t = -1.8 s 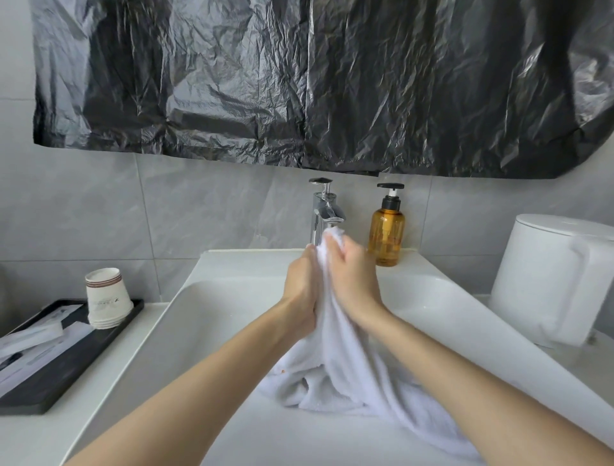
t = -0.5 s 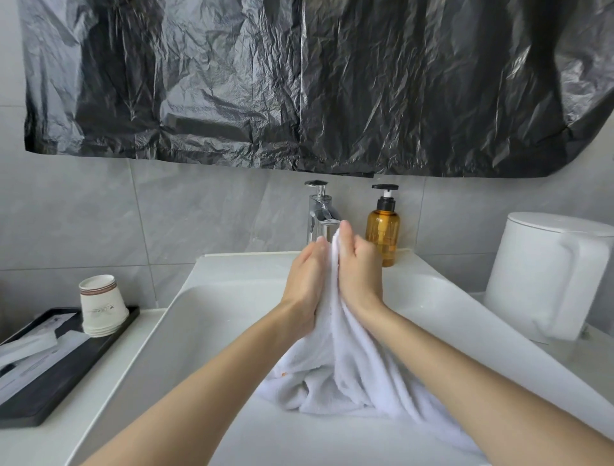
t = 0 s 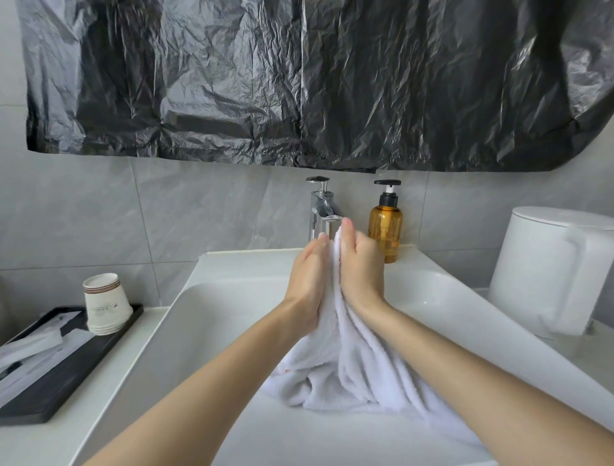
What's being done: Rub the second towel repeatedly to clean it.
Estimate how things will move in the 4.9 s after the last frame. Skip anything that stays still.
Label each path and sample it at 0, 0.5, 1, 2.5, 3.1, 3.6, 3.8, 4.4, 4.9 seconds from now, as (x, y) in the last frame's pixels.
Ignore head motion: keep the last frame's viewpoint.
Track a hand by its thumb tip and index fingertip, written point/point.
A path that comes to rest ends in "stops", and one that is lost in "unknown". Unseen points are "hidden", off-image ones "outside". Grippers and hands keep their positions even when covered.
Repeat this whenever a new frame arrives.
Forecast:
white hotel towel with orange lettering: (343, 358) (344, 359) (343, 360) (340, 363) (336, 367) (339, 365) (337, 370) (343, 362) (345, 348)
left hand: (323, 237)/(349, 252) (319, 239)/(346, 254) (320, 239)/(346, 258) (323, 244)/(337, 260) (320, 242)/(332, 255) (323, 243)/(329, 257) (324, 244)/(323, 256) (322, 246)/(331, 258) (299, 230)/(317, 249)
right hand: (339, 222)/(342, 258) (336, 225)/(342, 259) (335, 232)/(340, 262) (325, 238)/(332, 266) (323, 239)/(326, 270) (324, 236)/(338, 269) (323, 244)/(329, 274) (331, 233)/(338, 264) (316, 228)/(339, 257)

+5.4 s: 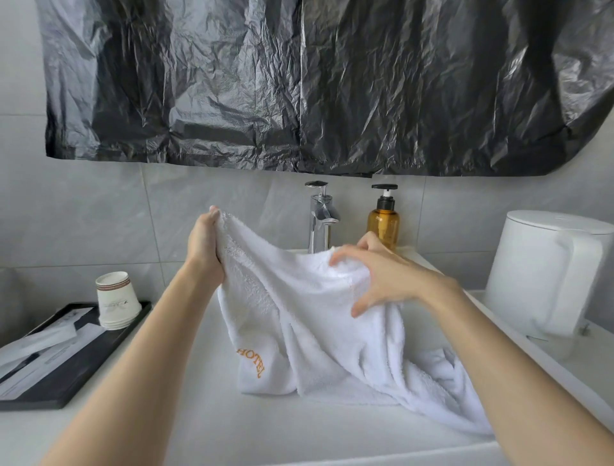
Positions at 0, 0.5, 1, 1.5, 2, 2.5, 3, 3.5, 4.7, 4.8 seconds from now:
white hotel towel with orange lettering: (324, 325) (322, 315) (335, 338) (335, 347) (334, 349) (331, 356) (329, 359) (329, 359) (324, 329) (324, 334)
left hand: (224, 208)/(233, 216) (226, 215)/(231, 226) (316, 239)/(339, 255) (312, 239)/(331, 258) (317, 242)/(335, 258) (319, 245)/(322, 257) (317, 239)/(318, 252) (317, 240)/(322, 250) (249, 205)/(258, 219) (236, 208)/(242, 221)
right hand: (351, 315)/(332, 268) (364, 214)/(370, 237) (340, 216)/(342, 245) (325, 222)/(334, 255) (326, 228)/(333, 259) (320, 239)/(336, 270) (320, 240)/(332, 272) (324, 240)/(331, 268) (324, 263)/(341, 255) (319, 309)/(315, 254)

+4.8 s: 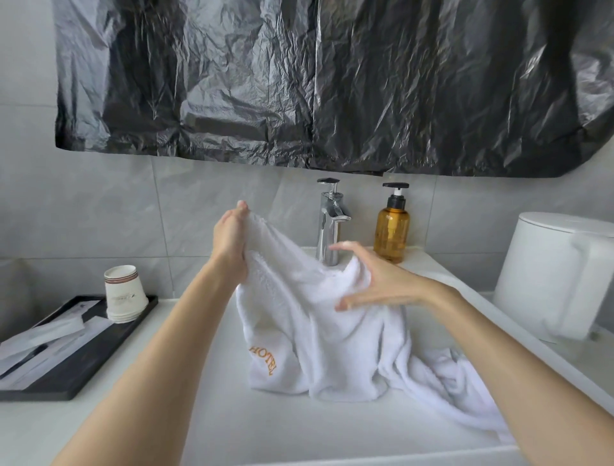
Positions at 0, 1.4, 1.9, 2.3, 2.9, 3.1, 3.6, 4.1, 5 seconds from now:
white hotel towel with orange lettering: (334, 331) (339, 340) (344, 348) (348, 337) (340, 351) (343, 342) (342, 343) (339, 346) (338, 348)
left hand: (247, 203)/(254, 216) (311, 221)/(330, 243) (312, 226)/(327, 245) (328, 227)/(346, 249) (313, 232)/(331, 249) (316, 234)/(334, 251) (312, 236)/(331, 251) (308, 238)/(323, 253) (312, 239)/(328, 254)
right hand: (331, 307)/(327, 251) (327, 238)/(330, 257) (320, 239)/(326, 260) (346, 223)/(343, 250) (330, 240)/(327, 263) (340, 229)/(335, 256) (337, 236)/(333, 257) (333, 241)/(331, 260) (325, 241)/(324, 261)

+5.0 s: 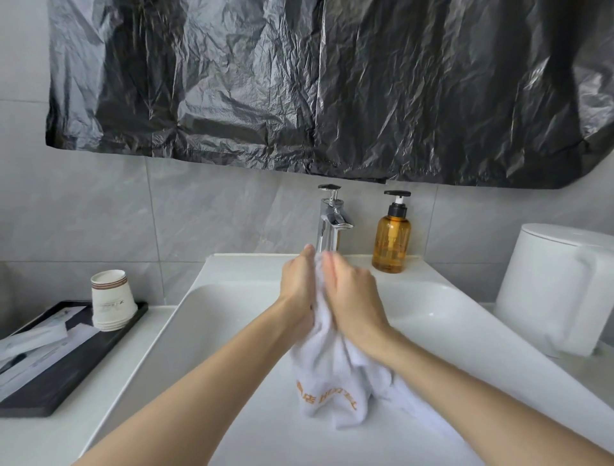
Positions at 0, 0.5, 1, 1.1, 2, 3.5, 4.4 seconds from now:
white hotel towel with orange lettering: (338, 363) (335, 366) (335, 370) (341, 361) (322, 339) (360, 323) (348, 348)
left hand: (312, 247)/(328, 263) (310, 249)/(322, 263) (306, 249)/(318, 263) (312, 250)/(327, 263) (260, 181)/(270, 212) (321, 242)/(324, 260) (316, 235)/(345, 260)
right hand: (326, 250)/(325, 270) (323, 254)/(322, 270) (320, 259)/(318, 273) (338, 250)/(333, 266) (347, 353)/(342, 354) (357, 254)/(373, 273) (333, 231)/(352, 264)

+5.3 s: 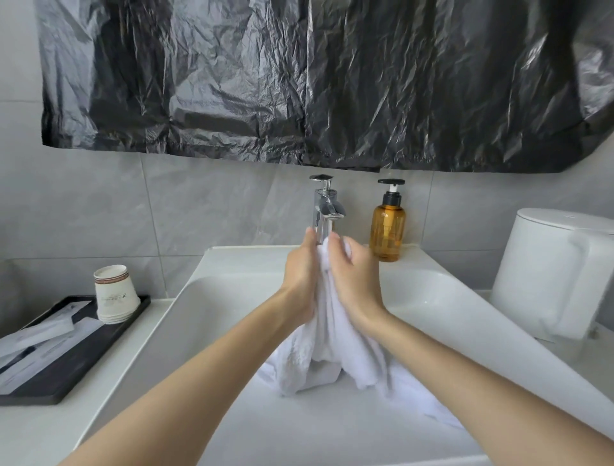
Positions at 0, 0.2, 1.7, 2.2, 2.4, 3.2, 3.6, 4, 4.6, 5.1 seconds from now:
white hotel towel with orange lettering: (336, 341) (342, 342) (337, 340) (339, 338) (337, 335) (339, 335) (334, 351) (338, 339) (326, 353) (340, 313)
left hand: (313, 231)/(337, 256) (328, 226)/(343, 249) (312, 228)/(337, 248) (316, 224)/(344, 247) (311, 226)/(340, 247) (320, 228)/(344, 247) (320, 227)/(333, 251) (317, 227)/(337, 247) (285, 193)/(287, 229) (250, 174)/(245, 211)
right hand: (331, 234)/(341, 262) (336, 233)/(339, 258) (339, 233)/(336, 263) (343, 230)/(342, 260) (340, 228)/(342, 256) (340, 229)/(344, 258) (328, 239)/(334, 274) (333, 226)/(339, 257) (301, 281)/(307, 291) (352, 212)/(364, 232)

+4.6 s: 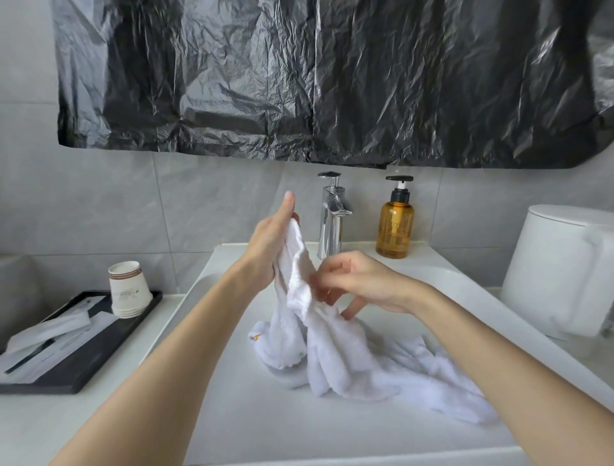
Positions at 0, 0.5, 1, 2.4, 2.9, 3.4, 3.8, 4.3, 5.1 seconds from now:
white hotel towel with orange lettering: (334, 348) (348, 309) (353, 312) (339, 302) (340, 347) (344, 348) (340, 358) (342, 348) (337, 325)
left hand: (294, 190)/(295, 226) (259, 172)/(255, 208) (297, 221)/(270, 229) (240, 183)/(260, 206) (306, 224)/(328, 244) (311, 231)/(339, 251) (306, 230)/(333, 250) (307, 230)/(331, 251) (299, 206)/(335, 232)
right hand: (310, 277)/(315, 287) (361, 209)/(372, 228) (358, 286)/(384, 277) (385, 187)/(370, 203) (331, 223)/(332, 247) (336, 220)/(339, 248) (327, 230)/(335, 258) (329, 226)/(331, 251) (348, 202)/(372, 224)

